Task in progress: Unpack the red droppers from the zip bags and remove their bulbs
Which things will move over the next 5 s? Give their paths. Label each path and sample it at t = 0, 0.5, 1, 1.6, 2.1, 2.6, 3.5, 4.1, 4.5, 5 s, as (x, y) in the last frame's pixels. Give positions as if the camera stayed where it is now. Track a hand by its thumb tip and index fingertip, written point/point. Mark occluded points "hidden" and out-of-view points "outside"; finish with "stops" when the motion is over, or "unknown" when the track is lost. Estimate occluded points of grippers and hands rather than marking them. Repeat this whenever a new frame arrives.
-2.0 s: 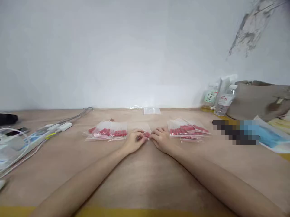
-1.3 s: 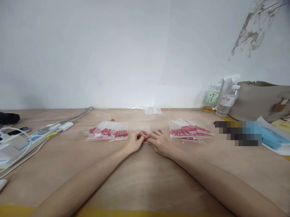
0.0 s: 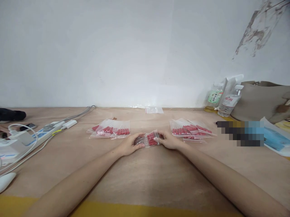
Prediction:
bunch of red-bulb droppers: hidden hidden (158, 133) (166, 125) (166, 128) (167, 131) stops
left hand: (145, 145)/(146, 135) (144, 144)/(146, 134) (143, 142)/(145, 135) (140, 141)/(142, 134) (141, 141)/(143, 136) (141, 141)/(143, 136) (142, 144)/(145, 137) (142, 144)/(145, 137) (142, 146)/(145, 137) (142, 147)/(145, 138)
right hand: (154, 139)/(151, 137) (153, 140)/(153, 138) (155, 138)/(156, 136) (169, 122)/(170, 120) (167, 134)/(160, 131) (167, 136)/(166, 128) (156, 141)/(152, 139) (152, 145)/(151, 142) (155, 147)/(154, 144) (158, 141)/(155, 139)

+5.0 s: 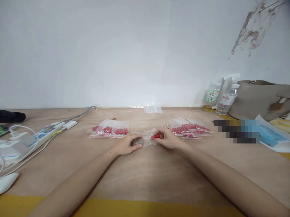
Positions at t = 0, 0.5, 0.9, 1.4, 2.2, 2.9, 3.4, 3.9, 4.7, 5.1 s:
clear zip bag: (146, 138) (147, 138) (145, 137) (143, 134) (144, 137) (116, 124) stops
clear zip bag: (121, 129) (121, 129) (121, 129) (121, 129) (121, 129) (121, 129) (126, 128) (140, 133) (140, 134) (144, 143)
bunch of red-bulb droppers: (153, 138) (161, 127) (165, 124) (161, 132) (162, 130) stops
left hand: (142, 146)/(144, 137) (142, 147)/(145, 138) (142, 140)/(144, 135) (141, 136)/(142, 133) (141, 136)/(137, 130) (118, 126)/(117, 123) (128, 133)/(129, 135) (143, 140)/(143, 142) (144, 139)/(144, 142) (142, 140)/(144, 134)
right hand: (157, 140)/(154, 138) (165, 126)/(164, 123) (167, 124)/(163, 121) (163, 137)/(158, 133) (157, 143)/(156, 140) (158, 143)/(156, 142) (158, 143)/(157, 142) (151, 142)/(148, 143) (147, 141)/(147, 142) (155, 149)/(154, 150)

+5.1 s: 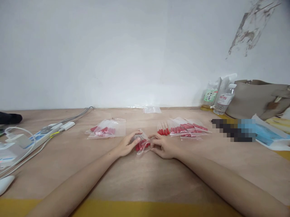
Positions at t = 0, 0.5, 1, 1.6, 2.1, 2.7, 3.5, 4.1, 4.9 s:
clear zip bag: (142, 143) (144, 150) (144, 147) (144, 148) (142, 146) (141, 145) (141, 145) (142, 147) (144, 149)
bunch of red-bulb droppers: hidden hidden hidden (147, 146) (157, 133) (155, 127) (154, 130) stops
left hand: (140, 140)/(143, 134) (141, 154)/(145, 141) (141, 150)/(143, 142) (141, 150)/(142, 142) (138, 148)/(140, 141) (138, 148)/(140, 141) (138, 148)/(141, 140) (139, 150)/(144, 141) (141, 153)/(145, 142)
right hand: (153, 149)/(152, 150) (153, 147)/(151, 144) (149, 152)/(148, 142) (151, 148)/(148, 143) (163, 128)/(161, 126) (156, 133)/(150, 132) (156, 136)/(153, 135) (147, 153)/(146, 145) (154, 153)/(154, 147)

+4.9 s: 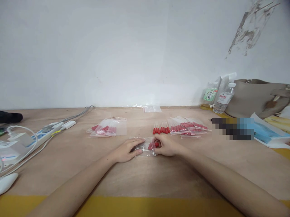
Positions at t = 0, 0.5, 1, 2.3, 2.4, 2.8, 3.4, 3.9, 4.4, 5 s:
clear zip bag: (145, 147) (146, 144) (146, 144) (147, 144) (145, 145) (141, 147) (117, 125) stops
clear zip bag: (106, 130) (106, 130) (106, 130) (106, 130) (106, 130) (106, 130) (103, 128) (102, 127) (132, 134) (147, 152)
bunch of red-bulb droppers: (152, 146) (154, 139) (167, 120) (165, 127) stops
left hand: (142, 151)/(147, 140) (141, 150)/(145, 139) (141, 150)/(144, 139) (141, 150)/(145, 140) (140, 146)/(142, 140) (136, 143)/(132, 145) (108, 124)/(103, 124) (98, 119)/(96, 122) (124, 133)/(130, 131) (148, 154)/(153, 143)
right hand: (155, 150)/(155, 145) (157, 137)/(157, 137) (167, 119)/(165, 118) (155, 143)/(152, 139) (153, 154)/(148, 150) (155, 150)/(150, 147) (156, 149)/(152, 146) (155, 149)/(152, 146) (156, 149)/(151, 147) (159, 141)/(158, 141)

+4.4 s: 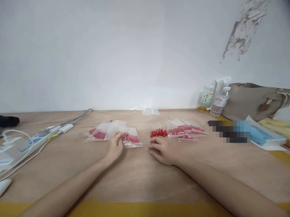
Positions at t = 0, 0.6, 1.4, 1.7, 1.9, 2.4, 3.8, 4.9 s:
clear zip bag: (129, 137) (143, 156) (141, 157) (141, 157) (142, 158) (138, 157) (139, 154) (141, 150)
left hand: (121, 136)/(127, 134) (144, 158)/(150, 147) (149, 151)/(153, 150) (151, 153)/(153, 151) (151, 153)/(153, 153) (146, 149)/(147, 153) (140, 145)/(144, 148) (139, 155)/(141, 143)
right hand: (153, 153)/(148, 150) (156, 145)/(155, 144) (148, 155)/(153, 156) (148, 157)/(154, 156) (148, 157)/(154, 156) (153, 149)/(151, 148) (152, 154)/(152, 156) (145, 152)/(144, 146)

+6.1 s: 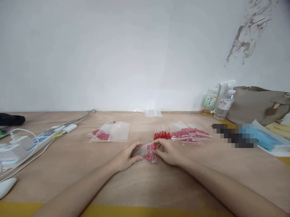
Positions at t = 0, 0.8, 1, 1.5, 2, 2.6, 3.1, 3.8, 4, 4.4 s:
bunch of red-bulb droppers: (152, 146) (152, 152) (154, 150) (158, 123) (151, 135) stops
bunch of red-bulb droppers: hidden hidden hidden hidden hidden hidden (150, 151) (160, 142) (169, 126) (156, 128)
left hand: (142, 157)/(142, 145) (142, 156)/(142, 146) (141, 156)/(142, 147) (140, 155)/(141, 146) (139, 155)/(140, 147) (139, 154)/(141, 148) (142, 158)/(144, 148) (140, 163)/(145, 149) (139, 164)/(145, 150) (139, 164)/(145, 151)
right hand: (156, 150)/(153, 147) (159, 166)/(154, 155) (158, 156)/(155, 149) (158, 125)/(157, 123) (149, 139)/(150, 139) (150, 158)/(147, 154) (152, 154)/(150, 151) (164, 139)/(164, 136) (173, 123)/(172, 121) (156, 130)/(152, 130)

